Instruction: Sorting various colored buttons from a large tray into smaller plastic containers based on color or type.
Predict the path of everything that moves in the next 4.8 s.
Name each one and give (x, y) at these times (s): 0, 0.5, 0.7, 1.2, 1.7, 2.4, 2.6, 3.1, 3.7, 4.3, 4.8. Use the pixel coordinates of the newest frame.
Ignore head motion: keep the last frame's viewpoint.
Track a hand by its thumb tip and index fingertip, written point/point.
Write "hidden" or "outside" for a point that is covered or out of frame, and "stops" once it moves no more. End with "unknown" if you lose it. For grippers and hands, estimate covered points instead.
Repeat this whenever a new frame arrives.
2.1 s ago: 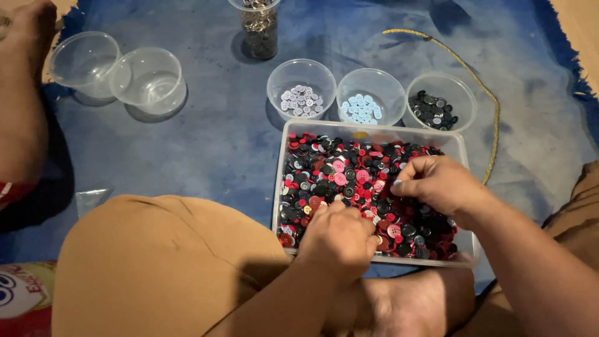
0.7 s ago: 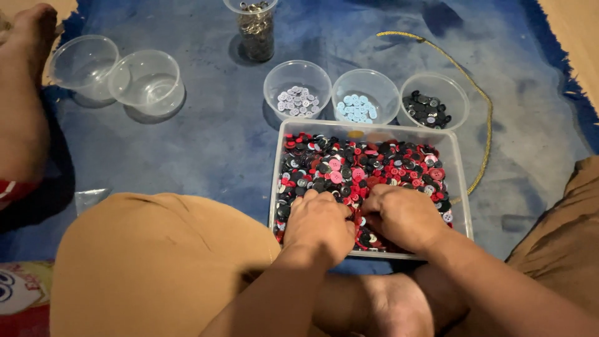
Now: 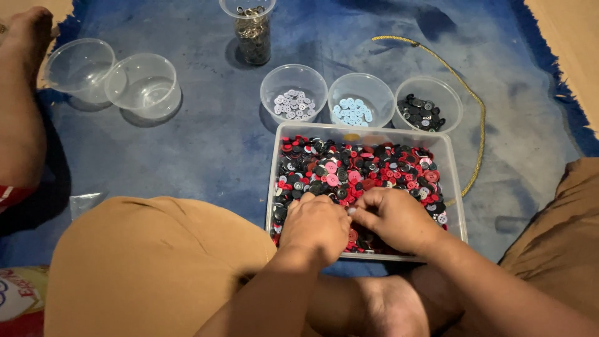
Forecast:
light blue button: (352, 212) (376, 163) hidden hidden hidden hidden hidden hidden hidden hidden hidden
left hand: (345, 217)/(343, 224) (349, 218)/(345, 219) (347, 219)/(345, 219) (348, 217)/(346, 214) (345, 219)/(345, 216) (344, 219)/(346, 217) (342, 220)/(345, 217) (357, 209)/(361, 210) (351, 208)/(352, 215) (312, 142)/(319, 140) (278, 101)/(284, 98)
right hand: (357, 220)/(360, 223) (384, 165)/(379, 177) (390, 153)/(387, 158) (365, 206)/(355, 201) (409, 226)/(402, 222) (376, 211)/(371, 206) (373, 214)/(370, 209) (375, 196)/(370, 197) (358, 208)/(356, 203) (425, 140)/(421, 137) (413, 182)/(405, 175)

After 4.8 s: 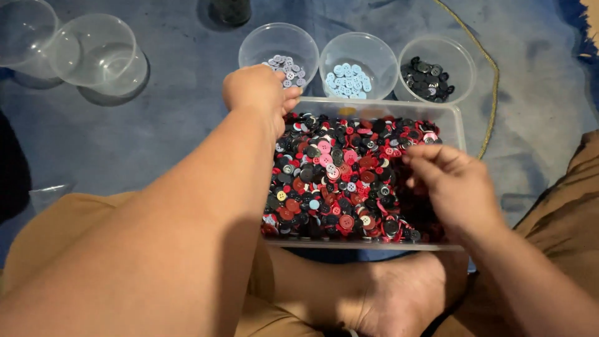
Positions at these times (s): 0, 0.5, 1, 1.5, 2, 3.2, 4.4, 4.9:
lavender button: (351, 187) (351, 187) (355, 186) (326, 143) hidden hidden hidden hidden
left hand: (264, 74)/(271, 70) (310, 110)/(318, 107) (345, 187)/(354, 188) (332, 158)/(335, 168) (281, 84)/(293, 82) (362, 205)/(365, 205) (359, 208)/(365, 209) (360, 213)/(362, 213)
right hand: (416, 163)/(408, 156) (362, 196)/(359, 182) (359, 195)/(354, 196) (412, 175)/(411, 169) (421, 168)/(430, 169) (398, 192)/(392, 186) (392, 194)/(387, 187) (387, 187)/(378, 167)

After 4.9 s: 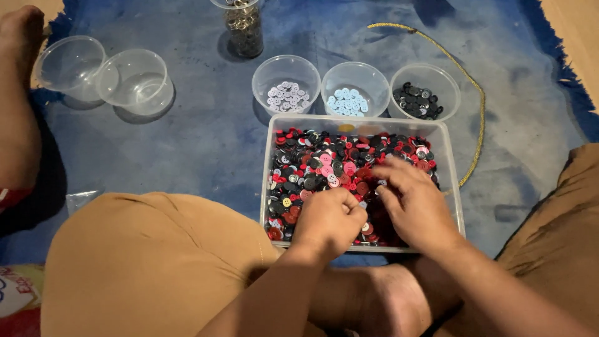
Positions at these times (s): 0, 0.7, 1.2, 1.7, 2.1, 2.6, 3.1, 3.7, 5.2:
left hand: (356, 214)/(358, 216) (280, 102)/(283, 109) (276, 87)/(278, 94) (345, 189)/(348, 200) (352, 234)/(352, 233) (344, 211)/(353, 217) (340, 208)/(350, 209) (336, 208)/(347, 211) (347, 210)/(347, 206)
right hand: (381, 191)/(372, 173) (392, 196)/(382, 190) (355, 197)/(356, 184) (391, 186)/(379, 181) (410, 159)/(408, 157) (395, 180)/(384, 164) (397, 220)/(377, 223) (395, 195)/(390, 192) (424, 131)/(418, 124)

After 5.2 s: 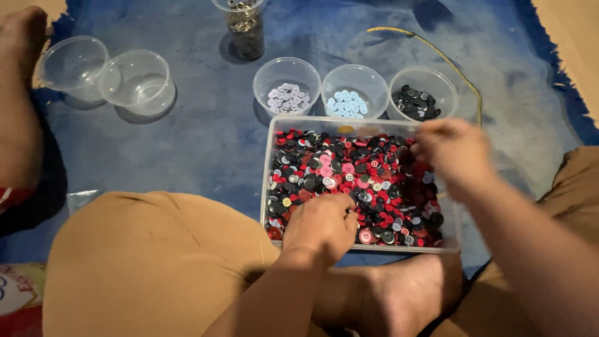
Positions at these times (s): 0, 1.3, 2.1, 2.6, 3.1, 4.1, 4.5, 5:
right hand: (425, 138)/(420, 131) (366, 166)/(359, 153) (435, 111)/(428, 108) (367, 177)/(365, 168) (386, 158)/(386, 162) (379, 175)/(386, 176) (383, 185)/(386, 187) (353, 144)/(346, 145)

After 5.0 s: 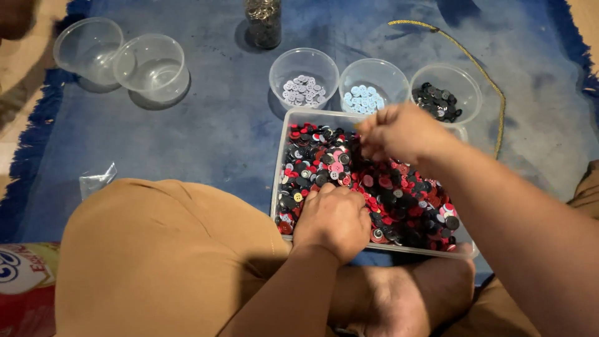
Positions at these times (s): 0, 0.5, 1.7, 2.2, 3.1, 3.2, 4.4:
left hand: (365, 209)/(358, 214) (366, 210)/(360, 214) (353, 202)/(361, 196) (360, 196)/(366, 197) (355, 205)/(368, 197) (350, 222)/(368, 210) (369, 200)/(372, 211)
right hand: (372, 134)/(364, 136) (367, 156)/(367, 153) (384, 196)/(379, 192) (382, 180)/(382, 183) (423, 203)/(419, 188) (410, 212)/(410, 203) (395, 198)/(389, 193)

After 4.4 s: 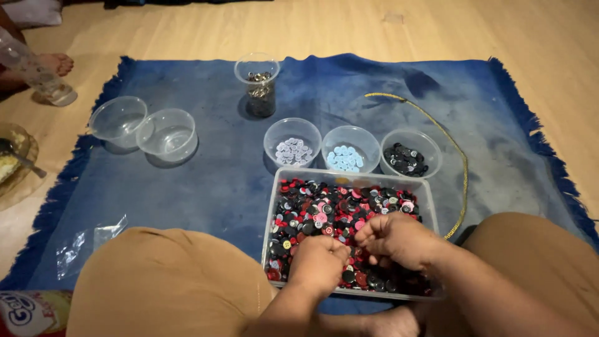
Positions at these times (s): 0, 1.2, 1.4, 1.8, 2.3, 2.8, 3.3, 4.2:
left hand: (344, 252)/(348, 262) (347, 245)/(351, 240) (345, 235)/(351, 233) (347, 233)/(353, 230) (324, 245)/(331, 241) (320, 255)/(326, 252) (324, 269)/(336, 263) (325, 273)/(332, 266)
right hand: (369, 249)/(363, 245) (425, 161)/(425, 161) (427, 156)/(423, 156) (416, 179)/(417, 181) (356, 171)/(360, 175) (356, 197)/(351, 202) (380, 269)/(373, 263) (370, 265)/(366, 267)

